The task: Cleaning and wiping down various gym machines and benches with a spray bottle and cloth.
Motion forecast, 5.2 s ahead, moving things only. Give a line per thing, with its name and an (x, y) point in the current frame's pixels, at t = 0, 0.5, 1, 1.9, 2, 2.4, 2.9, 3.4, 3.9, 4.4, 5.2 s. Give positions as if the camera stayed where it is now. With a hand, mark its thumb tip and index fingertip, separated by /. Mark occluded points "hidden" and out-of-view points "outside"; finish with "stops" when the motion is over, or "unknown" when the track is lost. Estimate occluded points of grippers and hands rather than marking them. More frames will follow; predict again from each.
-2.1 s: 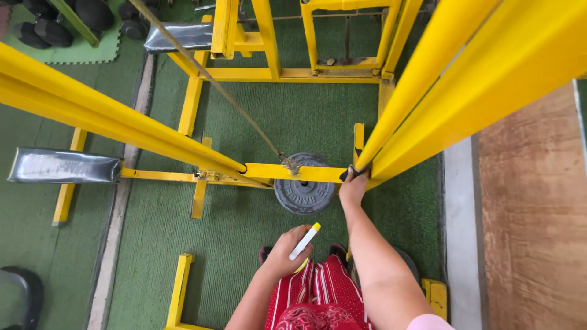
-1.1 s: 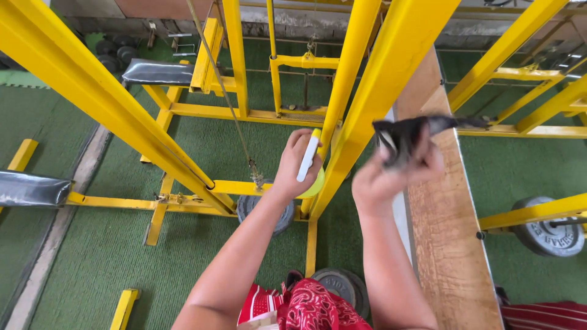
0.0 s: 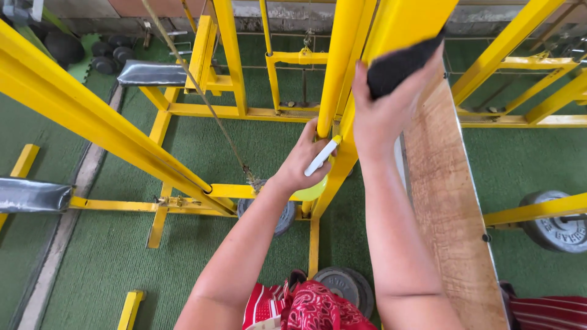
yellow spray bottle with white trigger head: (316, 170) (320, 177) (316, 187) (280, 231) (276, 240) (269, 232) (240, 235) (181, 226) (139, 201) (136, 190) (113, 168)
black cleaning cloth: (402, 67) (355, 182) (348, 192) (338, 205) (341, 203) (346, 189) (275, 205) (213, 187) (80, 4) (195, 157) (159, 118)
left hand: (326, 162)/(333, 152) (330, 173)/(336, 160) (324, 186)/(333, 171) (288, 232)/(294, 218) (284, 239)/(289, 225) (279, 230)/(284, 219) (251, 232)/(257, 223) (193, 221)/(196, 213) (145, 193)/(147, 177) (142, 182)/(145, 167) (122, 166)/(126, 156)
right hand: (359, 68)/(441, 52) (353, 178)/(355, 168) (354, 172)/(344, 165) (344, 204)/(340, 197) (346, 205)/(341, 194) (350, 188)/(342, 171) (288, 207)/(281, 193) (234, 179)/(223, 174) (80, 24)/outside (193, 159)/(201, 147) (149, 142)/(139, 114)

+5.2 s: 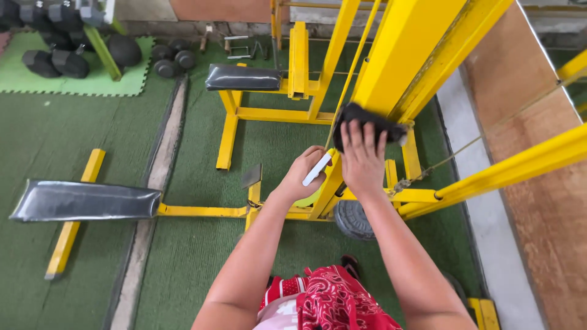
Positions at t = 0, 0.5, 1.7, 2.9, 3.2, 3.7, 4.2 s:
yellow spray bottle with white trigger head: (313, 179) (296, 178) (293, 158) (352, 153) (342, 158) (302, 216) (280, 233)
black cleaning cloth: (367, 126) (408, 47) (328, 171) (344, 185) (348, 189) (337, 193) (289, 202)
left hand: (322, 176)/(328, 165) (302, 172)/(308, 164) (297, 157)/(303, 144) (361, 148)/(361, 136) (346, 160)/(352, 147) (310, 209)/(309, 197) (285, 225)/(276, 215)
right hand: (347, 150)/(346, 124) (356, 73)/(366, 40) (322, 190)/(323, 175) (351, 168)/(349, 165) (354, 176)/(347, 172) (350, 183)/(337, 179) (299, 190)/(287, 191)

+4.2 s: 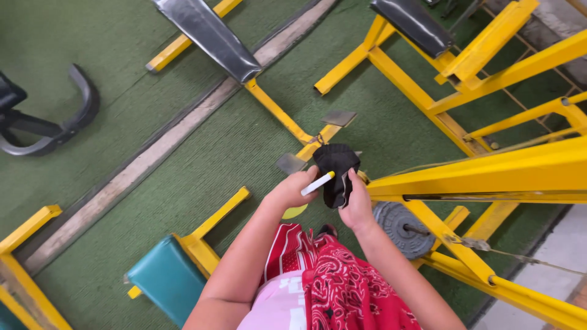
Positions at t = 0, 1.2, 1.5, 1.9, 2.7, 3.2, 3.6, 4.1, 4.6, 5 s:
yellow spray bottle with white trigger head: (306, 194) (252, 96) (239, 83) (232, 70) (258, 26) (294, 18) outside outside outside outside
black cleaning cloth: (336, 172) (284, 76) (276, 70) (270, 66) (295, 30) (331, 12) outside outside outside outside
left hand: (317, 191)/(316, 175) (262, 94)/(261, 88) (254, 87)/(252, 76) (239, 69)/(246, 65) (263, 28)/(273, 24) (302, 20)/(308, 18) outside outside outside outside
right hand: (354, 168)/(342, 162) (300, 69)/(285, 66) (291, 71)/(278, 66) (282, 70)/(272, 62) (305, 38)/(301, 28) (345, 18)/(337, 6) (374, 4)/outside outside outside outside

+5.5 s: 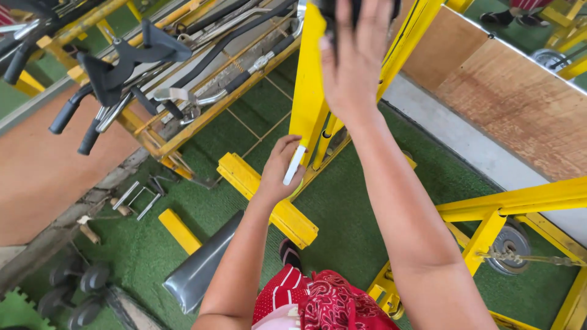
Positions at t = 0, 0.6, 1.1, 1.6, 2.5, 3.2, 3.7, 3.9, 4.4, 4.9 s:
yellow spray bottle with white trigger head: (293, 172) (308, 128) (298, 127) (296, 130) (282, 185) (262, 214) (252, 261) (255, 257) (282, 229) (306, 246)
black cleaning cloth: (353, 14) outside (326, 67) (336, 86) (351, 116) (272, 132) (271, 191) (291, 198) (306, 214) (320, 219)
left hand: (301, 168)/(302, 148) (315, 122)/(321, 106) (306, 126)/(311, 106) (305, 125)/(309, 109) (289, 179)/(291, 162) (260, 208)/(247, 190) (249, 251)/(235, 239) (253, 247)/(236, 235) (288, 226)/(274, 208) (312, 243)/(310, 234)
right hand: (328, 38)/outside (328, 25)/outside (323, 93)/(309, 68) outside (362, 110)/(357, 102) (266, 135)/(276, 124) (271, 195)/(276, 186) (290, 204)/(291, 190) (309, 210)/(303, 213) (330, 219)/(324, 221)

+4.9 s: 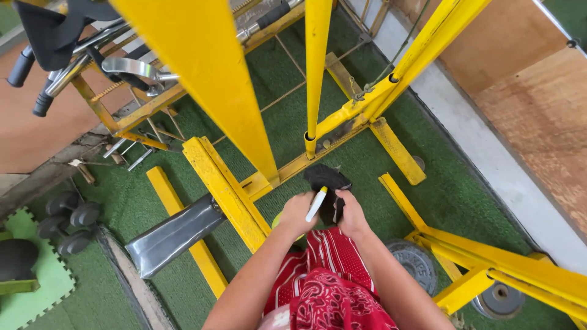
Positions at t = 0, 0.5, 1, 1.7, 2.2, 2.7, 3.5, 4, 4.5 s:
yellow spray bottle with white trigger head: (307, 211) (303, 221) (302, 224) (304, 214) (332, 210) (330, 199) (343, 196) (395, 158) (465, 117)
black cleaning cloth: (328, 188) (326, 132) (315, 135) (320, 204) (350, 201) (376, 113) (342, 156) outside hidden
left hand: (314, 210)/(314, 201) (310, 220)/(301, 201) (309, 223)/(300, 204) (308, 215)/(301, 200) (335, 212)/(331, 197) (335, 203)/(330, 186) (347, 195)/(336, 179) (404, 153)/(399, 133) (484, 111)/(488, 92)
right hand: (339, 190)/(332, 191) (325, 147)/(317, 126) (324, 147)/(307, 134) (327, 205)/(316, 193) (361, 205)/(353, 195) (382, 128)/(381, 111) (347, 153)/(339, 144) (547, 38)/outside unknown

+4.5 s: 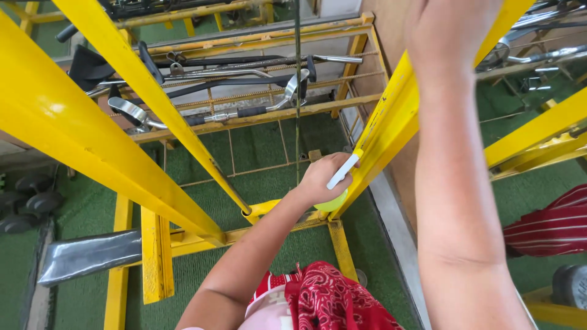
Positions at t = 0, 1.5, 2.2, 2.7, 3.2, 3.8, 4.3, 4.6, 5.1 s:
yellow spray bottle with white trigger head: (337, 182) (369, 137) (370, 146) (372, 159) (372, 133) (347, 157) (283, 227) (237, 250) (190, 276)
black cleaning cloth: hidden (467, 8) (380, 174) hidden hidden (393, 136) (303, 200) (235, 199) (228, 142)
left hand: (348, 180)/(354, 169) (379, 132)/(390, 124) (380, 143)/(389, 132) (381, 152)/(387, 139) (386, 125)/(391, 113) (353, 153)/(362, 140) (291, 224)/(294, 214) (244, 244)/(243, 231) (197, 270)/(196, 255)

